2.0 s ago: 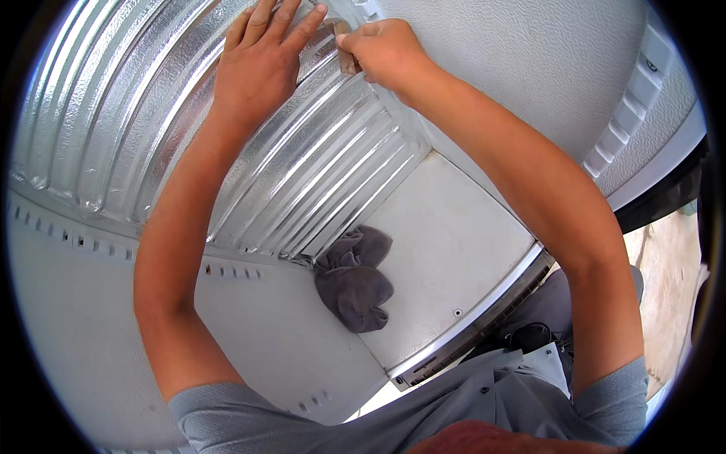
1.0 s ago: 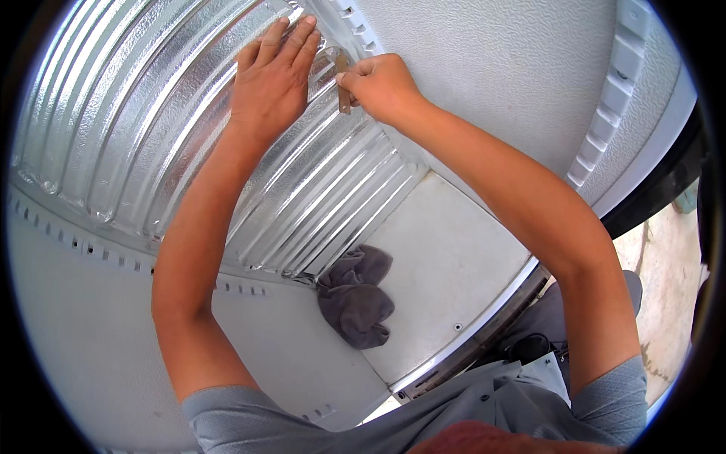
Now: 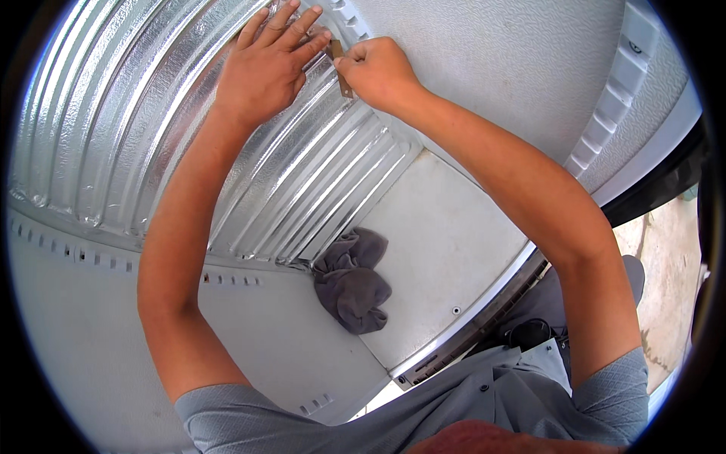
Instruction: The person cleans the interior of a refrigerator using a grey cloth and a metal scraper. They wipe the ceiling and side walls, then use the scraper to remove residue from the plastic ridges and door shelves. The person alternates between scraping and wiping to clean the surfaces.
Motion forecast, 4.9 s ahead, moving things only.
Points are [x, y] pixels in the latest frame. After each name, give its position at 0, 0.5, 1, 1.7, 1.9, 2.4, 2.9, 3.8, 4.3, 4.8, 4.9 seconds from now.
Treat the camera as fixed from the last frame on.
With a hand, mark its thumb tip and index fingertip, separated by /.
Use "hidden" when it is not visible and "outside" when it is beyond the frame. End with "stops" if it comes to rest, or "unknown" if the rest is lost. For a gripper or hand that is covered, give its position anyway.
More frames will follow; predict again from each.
flat metal scraper blade: [341, 69] [333, 77] [360, 92] [334, 79] [341, 79] [345, 80] [370, 107] [353, 88] [382, 114] [372, 107] [366, 98]
left hand: [296, 62]/[332, 31] [296, 60]/[327, 34] [296, 69]/[323, 43] [293, 61]/[322, 40] [292, 63]/[321, 43] [300, 62]/[323, 38] [332, 44]/[315, 11] [329, 51]/[328, 24] [325, 61]/[343, 46] [310, 83]/[336, 60] [311, 83]/[337, 61]
right hand: [339, 63]/[345, 80] [332, 75]/[336, 86] [356, 88]/[362, 102] [330, 75]/[338, 90] [336, 73]/[347, 91] [339, 77]/[349, 92] [365, 101]/[375, 119] [350, 85]/[355, 92] [380, 110]/[392, 126] [368, 101]/[380, 119] [362, 95]/[370, 108]

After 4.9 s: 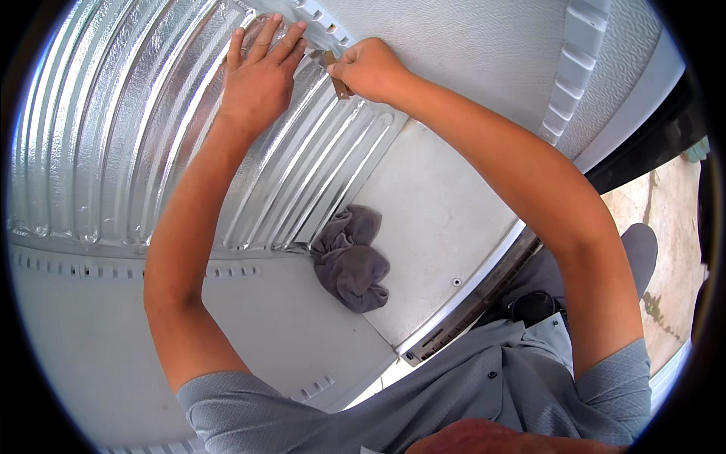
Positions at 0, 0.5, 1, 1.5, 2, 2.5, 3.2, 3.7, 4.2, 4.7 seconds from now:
flat metal scraper blade: [336, 75] [326, 72] [340, 107] [400, 138] [341, 74] [338, 73] [367, 101] [362, 100] [361, 101] [353, 97]
left hand: [278, 70]/[301, 43] [285, 72]/[307, 47] [287, 69]/[307, 51] [304, 61]/[304, 55] [320, 56]/[317, 49] [317, 58]/[319, 50] [311, 91]/[321, 69] [318, 107]/[323, 72] stops
right hand: [331, 73]/[342, 85] [320, 69]/[324, 79] [340, 101]/[351, 115] [397, 130]/[404, 148] [346, 85]/[354, 91] [344, 86]/[351, 93] [369, 104]/[378, 114] [362, 105]/[373, 116] [359, 102]/[370, 114] [350, 95]/[357, 108]

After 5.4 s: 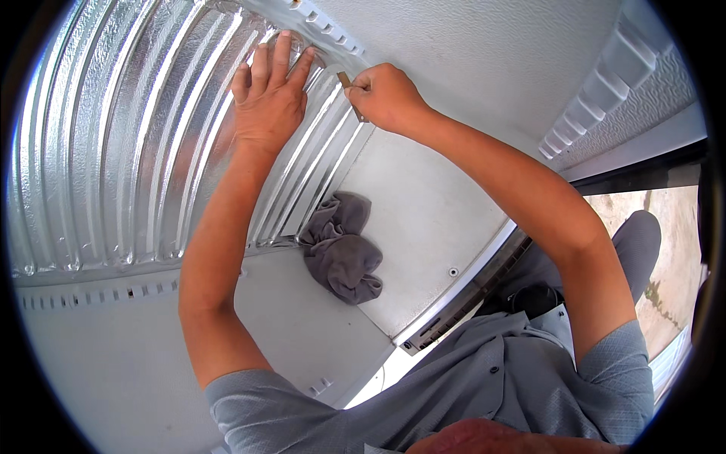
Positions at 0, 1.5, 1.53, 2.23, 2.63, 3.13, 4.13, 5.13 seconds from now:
flat metal scraper blade: [352, 96] [346, 90] [344, 91] [358, 89] [354, 83] [369, 105] [435, 155] [369, 121]
left hand: [294, 88]/[312, 51] [303, 92]/[320, 62] [303, 92]/[320, 63] [303, 90]/[323, 63] [290, 85]/[315, 56] [314, 95]/[331, 70] [317, 118]/[331, 89] [326, 101]/[346, 74]
right hand: [350, 94]/[358, 108] [343, 86]/[346, 103] [341, 86]/[344, 103] [362, 96]/[370, 105] [359, 89]/[367, 95] [371, 112]/[383, 125] [436, 160]/[441, 168] [368, 119]/[373, 131]

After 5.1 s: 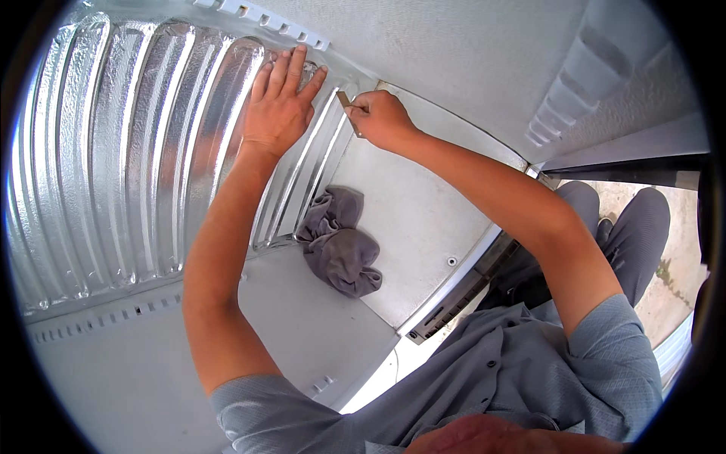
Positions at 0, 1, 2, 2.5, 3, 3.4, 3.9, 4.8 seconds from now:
flat metal scraper blade: [349, 112] [374, 123] [355, 105] [377, 135] [427, 152] [427, 153] [426, 154] [431, 176]
grey cloth: [338, 242] [338, 242] [338, 242] [338, 242] [338, 242] [338, 242] [338, 242] [355, 119]
left hand: [303, 98]/[319, 68] [322, 104]/[330, 80] [320, 109]/[337, 83] [327, 110]/[343, 86] [334, 107]/[339, 87] [337, 112]/[342, 88] [343, 128]/[346, 109] [329, 111]/[328, 99]
right hand: [348, 111]/[355, 122] [373, 120]/[380, 132] [351, 98]/[350, 109] [375, 133]/[379, 143] [423, 148]/[426, 159] [423, 147]/[427, 160] [422, 150]/[425, 162] [468, 193]/[473, 188]

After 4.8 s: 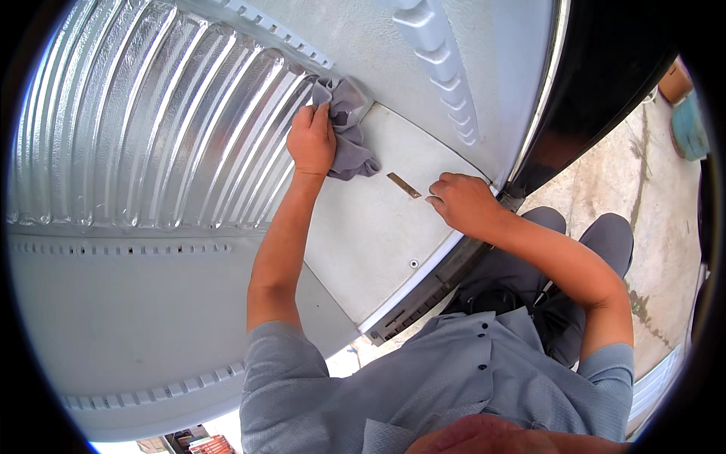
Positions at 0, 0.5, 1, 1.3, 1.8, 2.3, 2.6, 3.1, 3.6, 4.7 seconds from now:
grey cloth: [346, 128] [337, 152] [350, 164] [350, 164] [338, 164] [340, 158] [333, 160] [331, 159] [336, 164] [345, 163]
left hand: [327, 119]/[328, 109] [309, 140]/[311, 128] [346, 103]/[349, 92] [343, 120]/[348, 106] [333, 206]/[311, 198] [352, 244]/[335, 237] stops
right hand: [433, 202]/[439, 199] [477, 211]/[479, 207] [485, 209]/[486, 206] [489, 209]/[491, 206] [358, 146]/[369, 138] [357, 98]/[366, 98] [349, 104]/[355, 97] [339, 127]/[335, 119] [336, 107]/[340, 103] [360, 96]/[366, 98]

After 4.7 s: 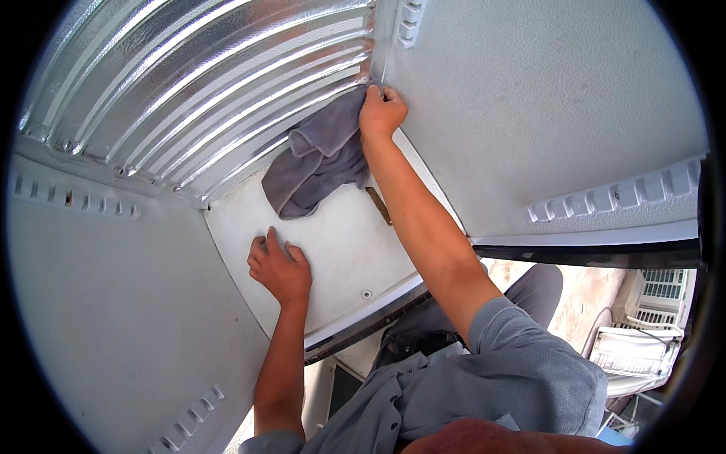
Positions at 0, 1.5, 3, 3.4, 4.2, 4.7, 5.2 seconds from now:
grey cloth: [321, 152] [333, 125] [342, 123] [352, 119] [347, 109] [349, 105] [368, 92]
right hand: [372, 89]/[373, 93] [372, 19]/[373, 29] outside outside outside outside outside

